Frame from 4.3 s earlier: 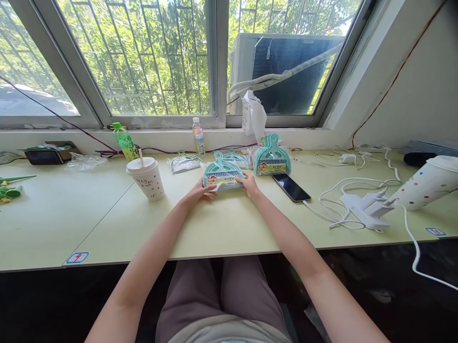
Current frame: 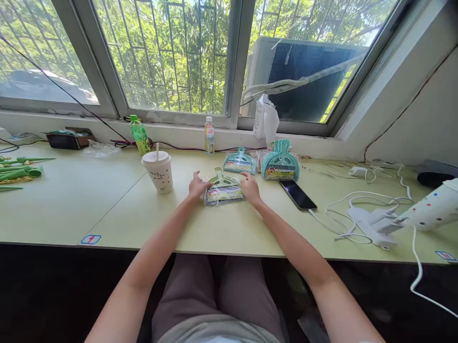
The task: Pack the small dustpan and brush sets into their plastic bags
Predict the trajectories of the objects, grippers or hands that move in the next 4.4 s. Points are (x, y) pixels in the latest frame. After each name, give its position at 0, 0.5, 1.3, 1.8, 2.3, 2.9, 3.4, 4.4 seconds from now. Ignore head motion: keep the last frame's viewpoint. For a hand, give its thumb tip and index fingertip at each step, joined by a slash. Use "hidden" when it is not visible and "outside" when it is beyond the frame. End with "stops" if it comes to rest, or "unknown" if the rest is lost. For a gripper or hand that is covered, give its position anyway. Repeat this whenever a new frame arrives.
light green dustpan: (224, 189) (224, 185) (228, 174) (224, 179) (226, 187) (250, 168) (242, 170) (233, 199)
light green hand brush: (224, 187) (224, 184) (227, 172) (223, 178) (226, 186) (249, 166) (241, 168) (232, 196)
colorful paper label card: (224, 193) (226, 193) (233, 181) (231, 184) (236, 188) (256, 173) (248, 175) (270, 197)
clear plastic bag: (223, 191) (225, 188) (229, 176) (225, 180) (224, 188) (209, 181) (200, 171) (200, 171)
left hand: (213, 183)/(199, 171) (217, 178)/(217, 178) (218, 180)/(221, 177) (204, 168)/(205, 170) (212, 176)/(210, 175) (194, 174)/(191, 172) (211, 170)/(210, 170) (230, 181)/(232, 186)
right hand: (239, 177)/(238, 172) (240, 182)/(238, 173) (235, 181)/(239, 180) (234, 182)/(240, 176) (237, 187)/(237, 177) (256, 174)/(262, 170) (249, 175)/(254, 170) (237, 180)/(238, 178)

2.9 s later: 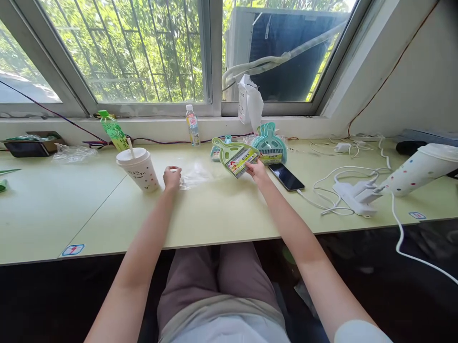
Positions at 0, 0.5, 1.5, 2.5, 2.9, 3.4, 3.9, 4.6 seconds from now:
light green dustpan: (236, 157) (228, 160) (221, 190) (216, 188) (213, 189) (214, 186) (221, 195) (223, 198)
light green hand brush: (235, 155) (227, 158) (220, 188) (245, 177) (246, 183) (249, 179) (219, 193) (222, 195)
colorful paper label card: (242, 161) (234, 165) (258, 184) stops
clear plastic bag: (195, 175) (178, 165) stops
left hand: (180, 170)/(177, 168) (195, 163)/(196, 164) (216, 172)/(219, 178) (208, 173)/(211, 177) (203, 175)/(202, 177) (201, 175)/(202, 177) (212, 177)/(213, 183) (219, 179)/(218, 184)
right hand: (244, 163)/(249, 157) (236, 165)/(241, 159) (223, 171)/(225, 169) (247, 156)/(243, 165) (244, 171)/(251, 174) (248, 168)/(252, 170) (217, 182)/(223, 183) (221, 177)/(222, 180)

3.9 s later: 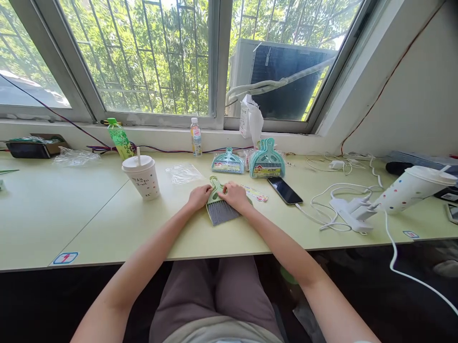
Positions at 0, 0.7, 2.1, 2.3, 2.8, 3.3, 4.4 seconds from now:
light green dustpan: (221, 206) (223, 208) (215, 184) (215, 185) (215, 186) (217, 185) (215, 177)
light green hand brush: (220, 203) (223, 205) (213, 183) (214, 184) (214, 185) (216, 182) (214, 175)
colorful paper label card: (258, 195) (258, 195) (252, 199) (252, 201) (236, 200) (220, 192) (221, 184)
left hand: (213, 187)/(214, 193) (221, 190)/(219, 194) (210, 183)/(207, 178) (211, 183)/(208, 179) (210, 183)/(208, 179) (216, 184)/(215, 180) (215, 184)/(205, 174)
right hand: (219, 192)/(224, 193) (223, 188)/(223, 190) (239, 190)/(238, 186) (237, 190)/(238, 187) (239, 189)/(241, 189) (228, 182)/(230, 184) (222, 183)/(226, 181)

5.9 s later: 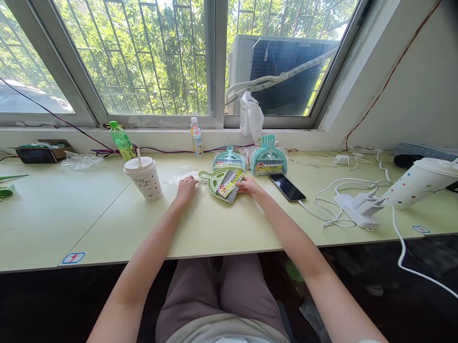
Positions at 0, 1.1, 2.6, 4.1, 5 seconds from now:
light green dustpan: (224, 184) (221, 177) (219, 174) stops
light green hand brush: (223, 182) (219, 176) stops
colorful paper label card: (230, 184) (224, 180) stops
clear plastic bag: (184, 177) (204, 156) (215, 162) (218, 168) (218, 170)
left hand: (191, 186)/(200, 184) (204, 179)/(206, 164) (204, 174)/(208, 174) (217, 186)/(216, 178) (212, 184)/(213, 179)
right hand: (234, 184)/(235, 180) (227, 180)/(230, 177) (226, 179)/(230, 178) (233, 177)/(232, 179) (224, 182)/(229, 177)

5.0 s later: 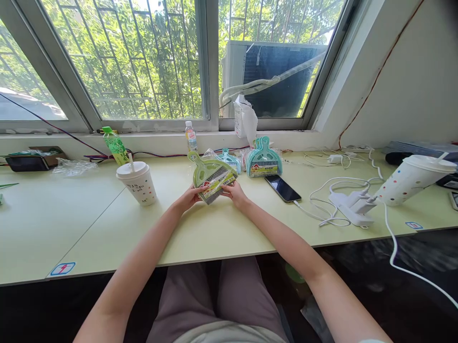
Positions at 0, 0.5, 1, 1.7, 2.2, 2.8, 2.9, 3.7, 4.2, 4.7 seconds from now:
light green dustpan: (213, 177) (215, 178) (218, 177) (218, 176) (206, 174) (207, 178) (207, 180) (211, 180) (217, 180) (221, 170)
light green hand brush: (213, 175) (214, 176) (217, 175) (217, 174) (205, 172) (206, 176) (206, 178) (211, 178) (216, 178) (221, 168)
colorful paper label card: (218, 184) (220, 184) (222, 181) (222, 180) (210, 178) (208, 181) (208, 183) (214, 185) (218, 187) (221, 178)
clear plastic bag: (213, 172) (214, 175) (218, 176) (218, 176) (207, 176) (207, 180) (207, 182) (211, 182) (216, 182) (221, 172)
left hand: (208, 187)/(209, 182) (210, 188)/(211, 184) (214, 189)/(219, 185) (214, 187)/(214, 184) (197, 179)/(201, 177) (193, 179)/(200, 180) (193, 179)/(202, 181) (205, 191)/(208, 190) (208, 186)/(201, 179) (210, 183)/(211, 181)
right hand: (220, 185)/(225, 180) (221, 186)/(225, 179) (223, 182)/(230, 178) (223, 181)/(229, 177) (233, 177)/(230, 167) (223, 188)/(224, 165) (221, 186)/(220, 171) (227, 179)/(226, 178) (231, 182)/(230, 179) (234, 179)/(235, 177)

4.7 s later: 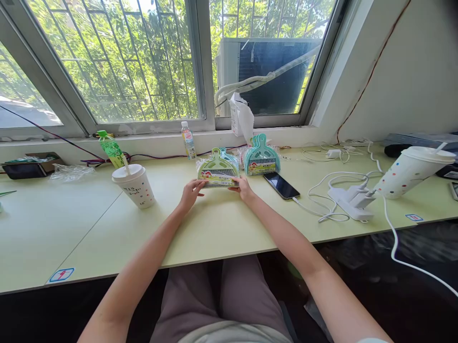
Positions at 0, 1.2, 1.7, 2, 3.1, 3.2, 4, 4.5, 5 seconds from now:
light green dustpan: (218, 170) (225, 169) (219, 163) (219, 164) (219, 164) (219, 164) (219, 168) (200, 175) (194, 177)
light green hand brush: (218, 168) (224, 167) (219, 161) (219, 162) (219, 162) (219, 162) (219, 166) (199, 173) (193, 175)
colorful paper label card: (218, 177) (224, 176) (219, 168) (219, 169) (219, 169) (219, 170) (218, 175) (201, 182) (196, 183)
clear plastic bag: (218, 171) (225, 171) (219, 164) (219, 165) (219, 165) (219, 165) (219, 170) (199, 177) (194, 179)
left hand: (207, 184)/(208, 182) (197, 183)/(196, 179) (200, 188)/(201, 188) (204, 191)/(203, 192) (204, 193)/(205, 194) (204, 193)/(205, 194) (196, 188)/(200, 188) (190, 177)/(193, 180) (192, 181)/(190, 181)
right hand: (232, 178)/(233, 176) (233, 178)/(240, 172) (230, 168)/(236, 162) (223, 182)/(218, 179) (227, 178)/(227, 170) (230, 176)/(233, 168) (232, 177)/(229, 174) (221, 179)/(216, 178) (209, 186)/(203, 188)

